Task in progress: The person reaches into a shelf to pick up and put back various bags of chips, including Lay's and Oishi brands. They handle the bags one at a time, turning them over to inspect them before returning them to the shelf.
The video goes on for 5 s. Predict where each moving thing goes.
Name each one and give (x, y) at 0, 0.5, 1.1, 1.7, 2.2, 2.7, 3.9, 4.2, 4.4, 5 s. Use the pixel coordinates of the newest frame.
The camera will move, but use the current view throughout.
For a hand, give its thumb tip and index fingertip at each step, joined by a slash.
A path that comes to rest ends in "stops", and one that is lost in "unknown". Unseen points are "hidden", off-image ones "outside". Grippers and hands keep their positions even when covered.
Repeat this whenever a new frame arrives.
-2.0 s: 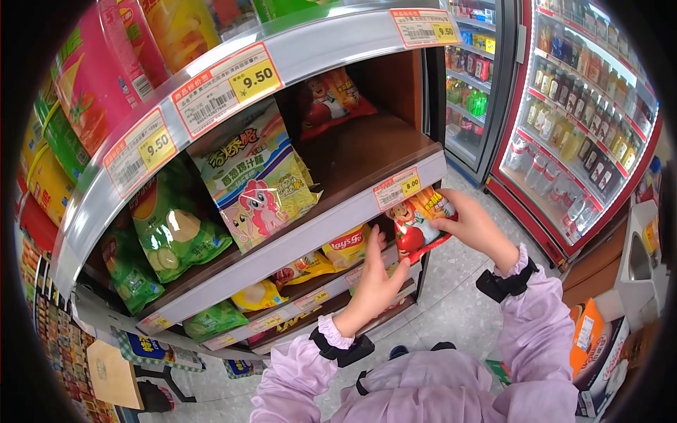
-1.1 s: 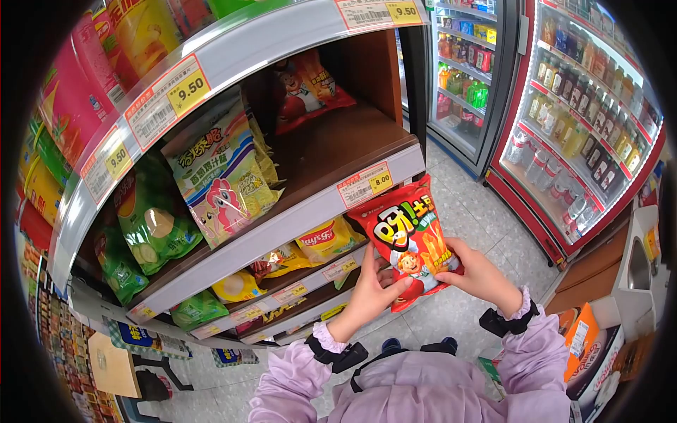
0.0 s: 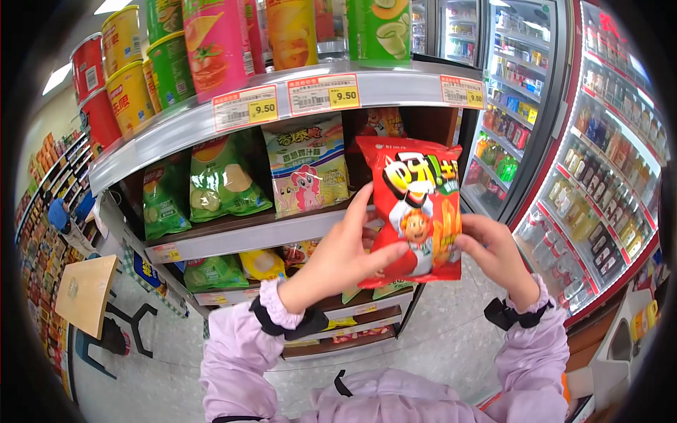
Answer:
red tomato potato-stick bag: (413, 209) (410, 154) (409, 148) (407, 147) (403, 143) stops
stack of green pony snack packs: (307, 166) (307, 166) (307, 166) (307, 166) (307, 166) (305, 164) (314, 159) (318, 160) stops
left hand: (405, 251)/(373, 185) (402, 157)/(381, 132) (399, 152)/(376, 128) (392, 167)/(383, 144) (299, 185)/(302, 164) (298, 192)/(263, 158) (303, 167)/(275, 136) (303, 167)/(271, 132) (302, 173)/(272, 137) (305, 177)/(276, 146)
right hand: (456, 242)/(454, 225) (439, 148)/(437, 148) (427, 147)/(427, 140) (433, 161)/(436, 126) (369, 209)/(357, 165) (320, 174)/(325, 145) (323, 142)/(326, 142) (333, 144)/(334, 143) (336, 145)/(337, 144) (335, 151)/(338, 149)

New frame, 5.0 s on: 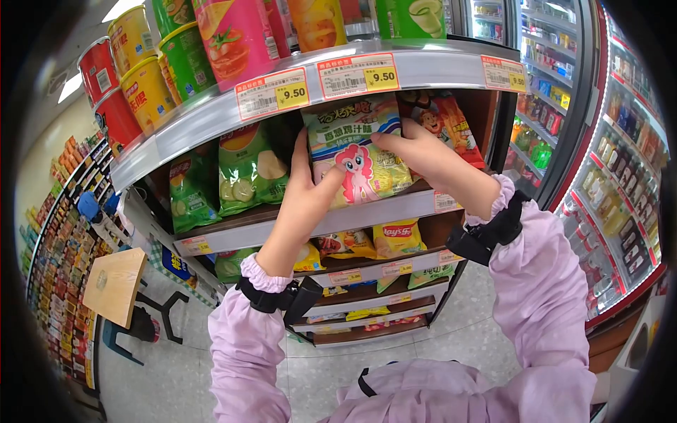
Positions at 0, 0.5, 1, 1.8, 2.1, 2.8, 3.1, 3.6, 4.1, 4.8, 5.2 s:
stack of green pony snack packs: (358, 149) (362, 150) (375, 156) (453, 222) (491, 234) (489, 252) (479, 243) (467, 228) (458, 228) (469, 223) (463, 224)
left hand: (341, 166)/(308, 132) (350, 165)/(305, 121) (360, 187)/(315, 129) (415, 285)/(386, 230) (458, 294)/(447, 241) (463, 303)/(454, 258) (457, 287)/(438, 250) (448, 255)/(427, 221) (439, 258)/(419, 222) (452, 245)/(435, 211) (444, 227)/(444, 214)
right hand: (373, 137)/(375, 134) (384, 133)/(385, 116) (400, 157)/(400, 128) (460, 268)/(473, 227) (492, 281)/(504, 245) (491, 290)/(502, 263) (482, 273)/(491, 247) (470, 234)/(475, 215) (460, 235)/(465, 216) (469, 227)/(476, 209) (458, 218)/(465, 197)

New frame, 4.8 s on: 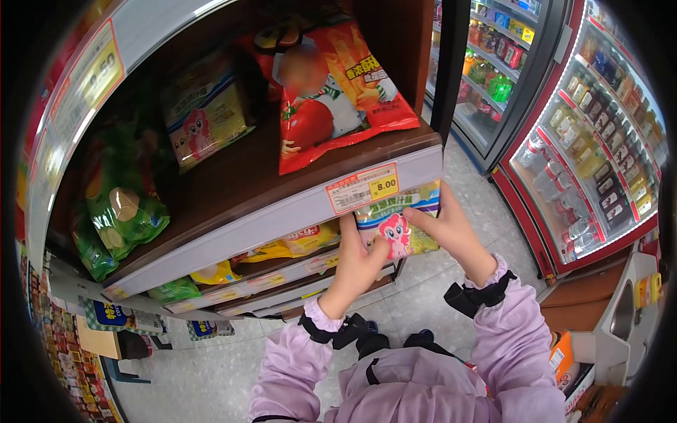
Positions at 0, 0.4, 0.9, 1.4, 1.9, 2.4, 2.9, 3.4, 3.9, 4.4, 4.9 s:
stack of green pony snack packs: (398, 220) (388, 218) (385, 210) hidden hidden hidden hidden hidden hidden hidden hidden
left hand: (383, 239)/(353, 193) (370, 213)/(368, 194) (366, 197)/(365, 186) (366, 185)/(361, 170) (367, 189)/(364, 180) (369, 183)/(365, 175) (365, 182)/(360, 167) (370, 180)/(368, 170) (375, 179)/(371, 169) (377, 232)/(375, 190) (351, 264)/(353, 240)
right hand: (406, 211)/(416, 179) (390, 196)/(398, 163) (376, 175)/(382, 148) (375, 162)/(381, 136) (377, 127)/(376, 113) (363, 146)/(367, 125) (384, 185)/(376, 172) (378, 180)/(368, 170) (377, 185)/(365, 173) (396, 217)/(382, 196) (371, 212)/(359, 194)

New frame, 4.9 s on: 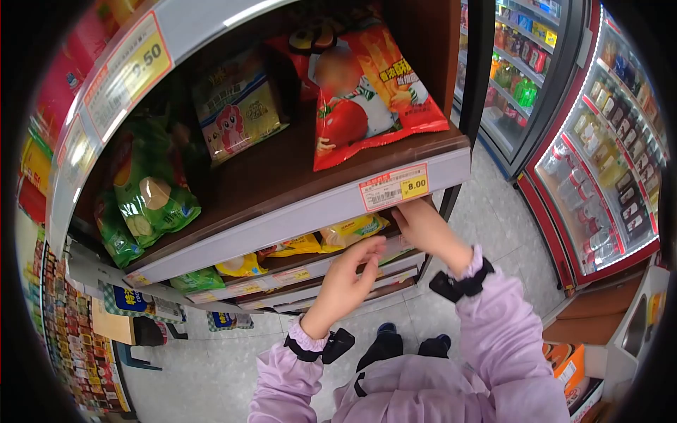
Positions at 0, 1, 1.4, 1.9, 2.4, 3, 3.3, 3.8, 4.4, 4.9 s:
stack of green two-pony snack packs: (237, 108) (237, 108) (237, 108) (237, 108) (237, 108) (238, 124) (262, 117) (249, 120) (217, 131) (215, 140)
left hand: (377, 261)/(380, 238) (361, 260)/(358, 228) (361, 270)/(360, 236) (345, 291)/(354, 264) (230, 276)/(243, 243) (213, 122)/(200, 100) (250, 133)/(238, 110) (243, 151)/(241, 130) (220, 174)/(215, 155) (192, 192)/(175, 152)
right hand: (399, 212)/(387, 194) (387, 189)/(381, 179) (384, 190)/(375, 174) (404, 239)/(385, 217) (313, 254)/(289, 232) (238, 91)/(238, 78) (233, 87)/(228, 74) (223, 96)/(218, 80) (188, 119)/(187, 92) (175, 118)/(182, 83)

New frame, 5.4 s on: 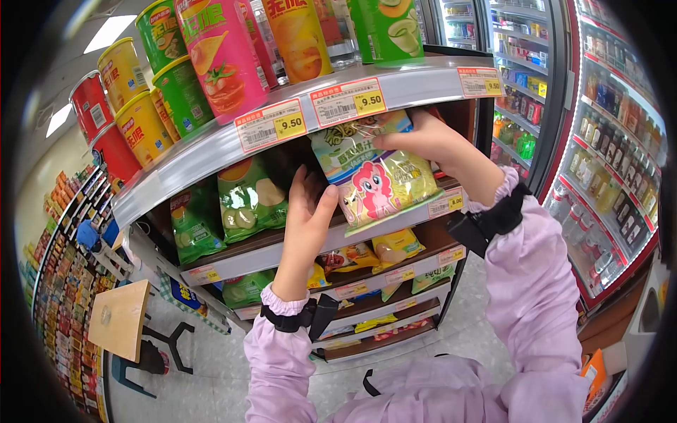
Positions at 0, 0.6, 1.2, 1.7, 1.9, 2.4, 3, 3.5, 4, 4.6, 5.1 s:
stack of green two-pony snack packs: (376, 171) (419, 188) (449, 220) (466, 266) (471, 275) (453, 267) (447, 251) (451, 240) (451, 234) (444, 228) (447, 229)
left hand: (330, 185)/(302, 165) (380, 189)/(364, 161) (422, 235)/(404, 192) (441, 282)/(435, 244) (447, 291)/(444, 256) (433, 271)/(427, 252) (422, 245)/(414, 240) (432, 238)/(421, 228) (445, 257)/(421, 226) (441, 258)/(436, 238) (435, 242)/(441, 218)
right hand: (376, 146)/(377, 128) (437, 176)/(439, 148) (469, 222)/(467, 190) (481, 278)/(483, 246) (483, 288)/(487, 257) (469, 262)/(470, 247) (464, 241)/(455, 232) (463, 222)/(459, 213) (457, 217)/(458, 200) (446, 209)/(444, 196) (445, 209)/(443, 199)

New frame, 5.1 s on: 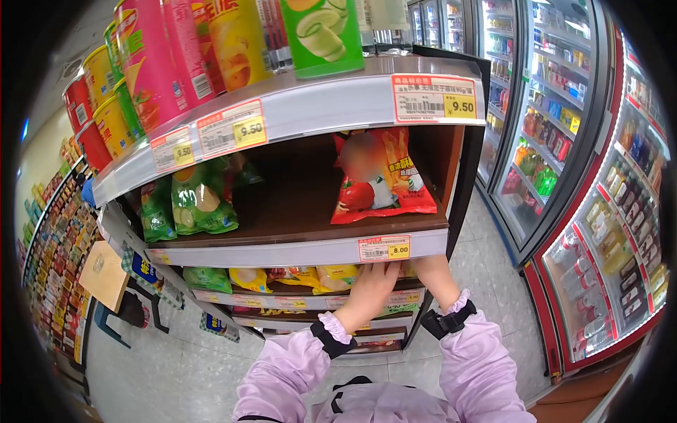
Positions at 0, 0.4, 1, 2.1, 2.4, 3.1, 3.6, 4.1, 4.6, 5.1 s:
left hand: (384, 282)/(396, 257) (390, 270)/(395, 254) (390, 285)/(398, 265) (387, 294)/(392, 262) (389, 288)/(393, 259) (374, 300)/(383, 285) (311, 294)/(308, 265) (313, 297)/(308, 263) (323, 299)/(312, 261) (329, 292)/(324, 267)
right hand: (408, 247)/(409, 234) (404, 244)/(405, 234) (419, 285)/(414, 268) (408, 255)/(410, 243) (413, 264)/(421, 240) (392, 284)/(398, 253) (340, 290)/(357, 258) (347, 280)/(361, 253) (352, 262)/(364, 245) (343, 286)/(358, 257)

